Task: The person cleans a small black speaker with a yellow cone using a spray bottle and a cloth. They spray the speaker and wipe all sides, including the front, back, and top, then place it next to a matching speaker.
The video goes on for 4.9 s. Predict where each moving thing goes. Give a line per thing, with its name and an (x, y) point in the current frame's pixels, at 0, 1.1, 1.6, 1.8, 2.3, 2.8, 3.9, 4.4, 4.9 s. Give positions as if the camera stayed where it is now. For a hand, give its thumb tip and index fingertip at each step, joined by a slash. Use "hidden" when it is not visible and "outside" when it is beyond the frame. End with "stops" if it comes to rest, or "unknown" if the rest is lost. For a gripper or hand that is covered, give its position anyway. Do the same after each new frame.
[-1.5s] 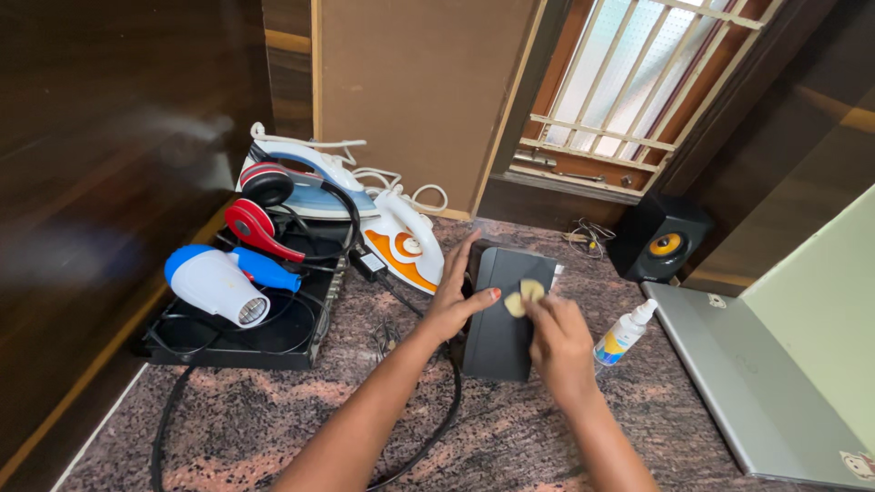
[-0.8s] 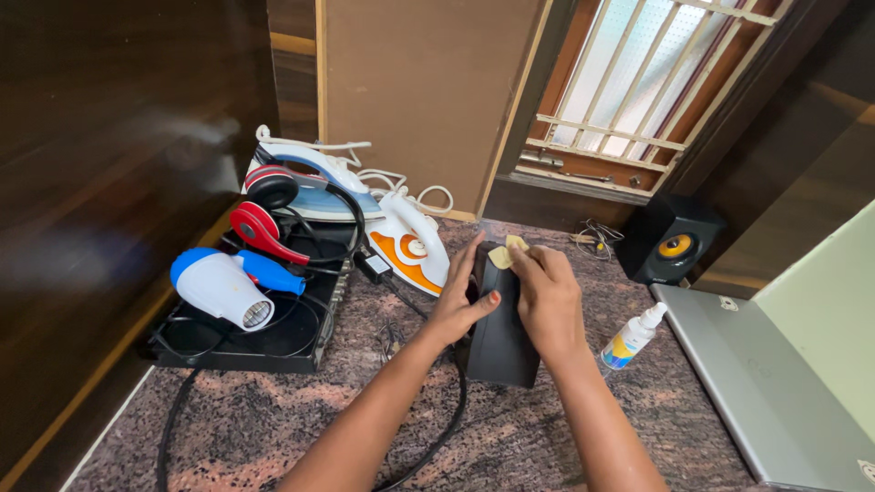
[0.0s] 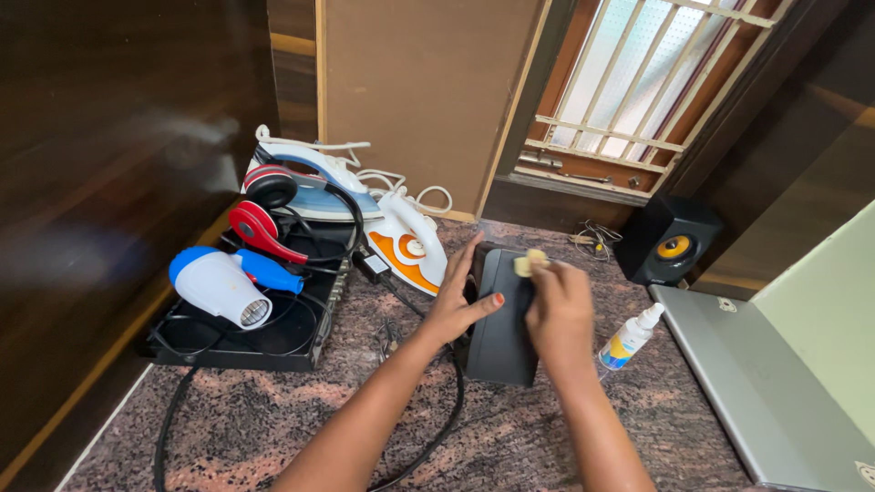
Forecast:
small black speaker: (503, 314) (511, 296) (509, 299) (512, 299) (514, 305) (515, 300) (512, 293) (517, 296) (517, 298)
yellow cloth: (530, 262) (493, 331) (495, 283) (482, 344) (513, 312) (505, 351) (511, 305) (500, 368) (506, 294)
left hand: (503, 301)/(478, 235) (491, 292)/(460, 241) (488, 294)/(465, 241) (490, 295)/(466, 242) (499, 313)/(469, 242) (510, 328)/(475, 247) (498, 301)/(473, 248) stops
right hand: (542, 290)/(535, 263) (515, 352)/(500, 331) (509, 306)/(497, 283) (502, 365)/(485, 345) (528, 332)/(517, 313) (527, 375)/(512, 355) (531, 331)/(520, 308) (527, 383)/(506, 364) (530, 310)/(514, 290)

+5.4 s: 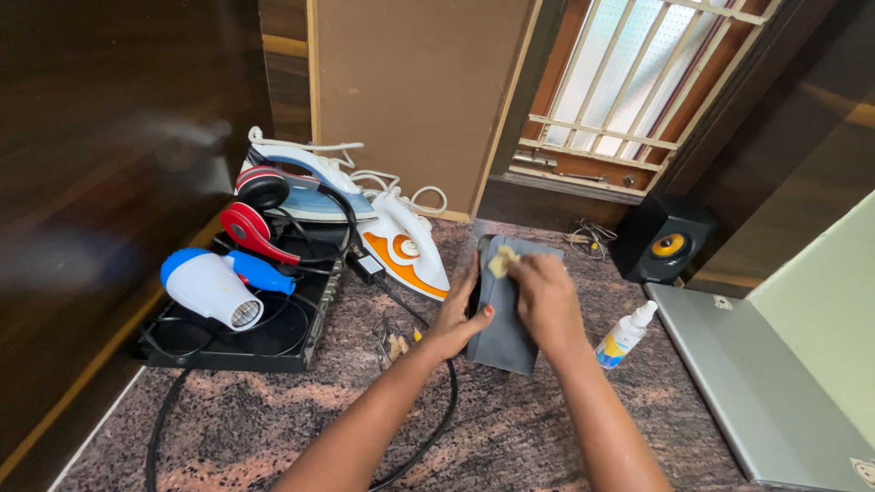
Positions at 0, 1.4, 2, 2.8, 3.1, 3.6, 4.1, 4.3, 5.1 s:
yellow cloth: (503, 261) (503, 247) (506, 244) (556, 278) (546, 311) (558, 307) (570, 305) (562, 305) (564, 315)
left hand: (496, 310)/(471, 252) (500, 317)/(475, 251) (499, 314)/(474, 249) (496, 307)/(467, 249) (481, 302)/(472, 255) (477, 285)/(487, 270) (489, 288)/(485, 260) (497, 294)/(473, 262) (492, 311)/(472, 259)
right hand: (525, 283)/(511, 263) (521, 272)/(511, 248) (527, 264)/(514, 245) (561, 294)/(561, 285) (553, 309)/(550, 301) (555, 311)/(554, 303) (565, 313)/(566, 305) (558, 316)/(558, 308) (600, 301)/(581, 300)

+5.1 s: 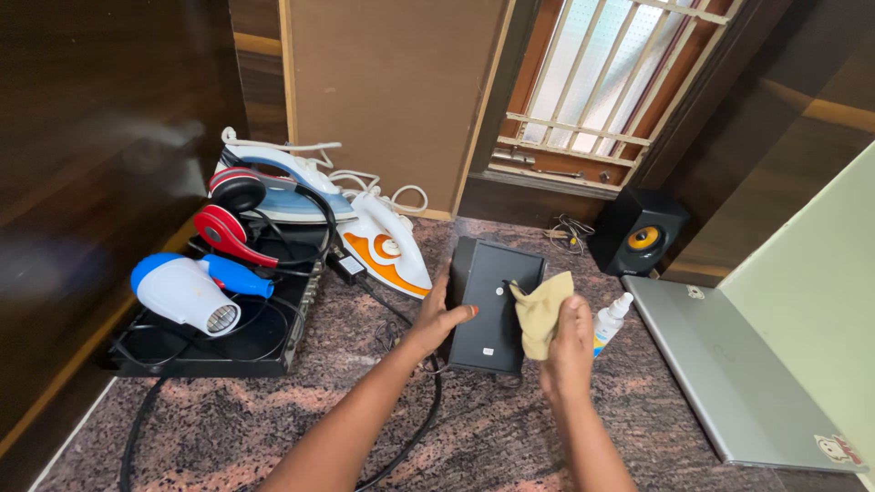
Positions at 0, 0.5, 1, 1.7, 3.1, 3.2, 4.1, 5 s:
yellow cloth: (541, 312) (517, 278) (477, 275) (490, 276) (520, 283) (516, 289) (490, 300) (487, 319)
left hand: (472, 310)/(452, 259) (476, 317)/(451, 247) (475, 318)/(464, 239) (478, 318)/(466, 239) (481, 317)/(456, 235) (479, 316)/(453, 235) (457, 312)/(445, 240) (457, 314)/(442, 241)
right hand: (575, 297)/(558, 297) (528, 313)/(518, 282) (480, 321)/(476, 276) (488, 310)/(492, 267) (489, 310)/(519, 273) (491, 314)/(519, 280) (469, 340)/(470, 303) (462, 345)/(473, 301)

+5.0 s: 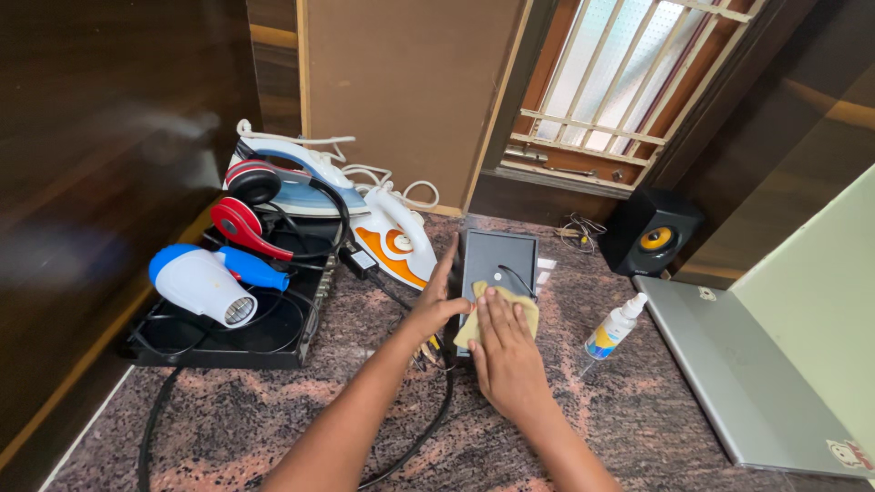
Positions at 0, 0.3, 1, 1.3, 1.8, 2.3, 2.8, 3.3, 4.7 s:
small black speaker: (495, 295) (497, 298) (498, 297) (495, 295) (494, 298) (495, 300) (499, 301) (502, 307) (506, 315)
yellow cloth: (498, 314) (516, 302) (509, 302) (503, 324) (531, 327) (525, 312) (530, 321) (532, 269) (549, 288)
left hand: (467, 308)/(453, 235) (473, 311)/(459, 236) (480, 300)/(458, 237) (474, 284)/(451, 236) (469, 295)/(450, 235) (476, 300)/(456, 237) (483, 294)/(459, 237) (491, 308)/(473, 241) (507, 312)/(489, 241)
right hand: (472, 341)/(484, 296) (481, 321)/(512, 282) (473, 326)/(485, 285) (483, 355)/(466, 319) (515, 367)/(501, 358) (508, 339)/(488, 306) (494, 350)/(486, 308) (510, 296)/(510, 255) (542, 300)/(550, 287)

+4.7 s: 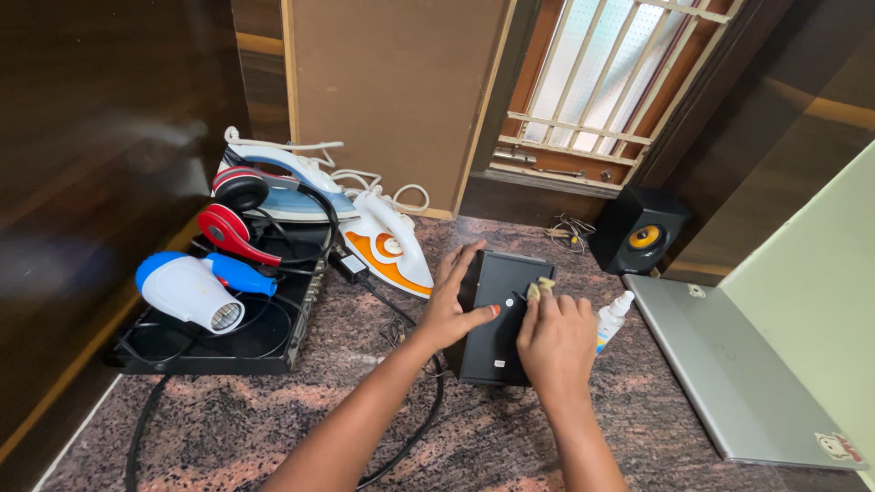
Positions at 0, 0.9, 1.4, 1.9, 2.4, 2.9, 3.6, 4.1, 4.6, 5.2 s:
small black speaker: (499, 316) (496, 317) (499, 310) (500, 314) (491, 301) (495, 304) (490, 305) (479, 305) (480, 310) (489, 327)
yellow cloth: (540, 288) (520, 272) (504, 308) (539, 286) (512, 329) (484, 294) (476, 356) (536, 346) (535, 313) (550, 296)
left hand: (499, 313)/(480, 242) (499, 310)/(483, 247) (498, 313)/(467, 238) (502, 311)/(474, 241) (482, 291)/(445, 236) (483, 291)/(456, 238) (479, 291)/(447, 236) (464, 282)/(435, 235) (459, 280)/(450, 246) (465, 294)/(477, 269)
right hand: (533, 300)/(542, 287) (506, 303)/(505, 270) (506, 327)/(508, 315) (535, 313)/(537, 294) (513, 336)/(512, 329) (491, 304)/(483, 281) (502, 371)/(474, 366) (549, 334)/(527, 325) (535, 303)/(534, 289) (550, 291)/(546, 277)

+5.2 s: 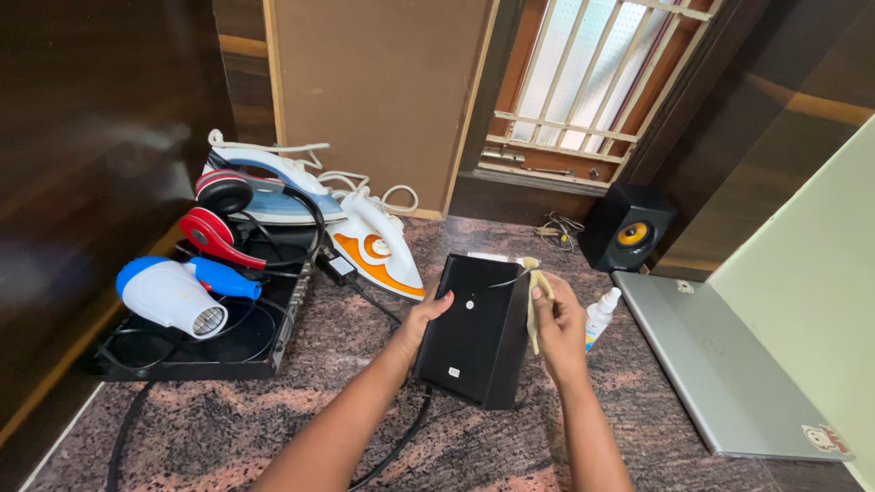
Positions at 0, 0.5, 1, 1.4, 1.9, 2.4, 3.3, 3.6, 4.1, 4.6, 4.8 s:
small black speaker: (476, 328) (478, 331) (481, 337) (482, 338) (488, 341) (467, 324) (467, 313) (468, 317) (464, 310) (466, 323) (465, 314)
yellow cloth: (536, 295) (544, 301) (539, 299) (537, 293) (524, 264) (474, 270) (450, 318) (467, 301) (474, 310) (481, 261) (473, 279)
left hand: (451, 295)/(464, 270) (469, 295)/(469, 267) (521, 344)/(464, 246) (501, 322)/(480, 248) (496, 324)/(473, 239) (460, 290)/(455, 243) (451, 277)/(447, 243) (454, 286)/(449, 243) (448, 278)/(439, 247) (453, 285)/(452, 247) (449, 279)/(448, 251)
right hand: (536, 291)/(532, 277) (542, 292)/(537, 282) (538, 293)/(536, 284) (540, 283)/(533, 274) (516, 258)/(513, 246) (479, 307)/(478, 267) (460, 370)/(455, 313) (468, 353)/(473, 292) (477, 363)/(482, 302) (456, 304)/(470, 246) (445, 333)/(454, 274)

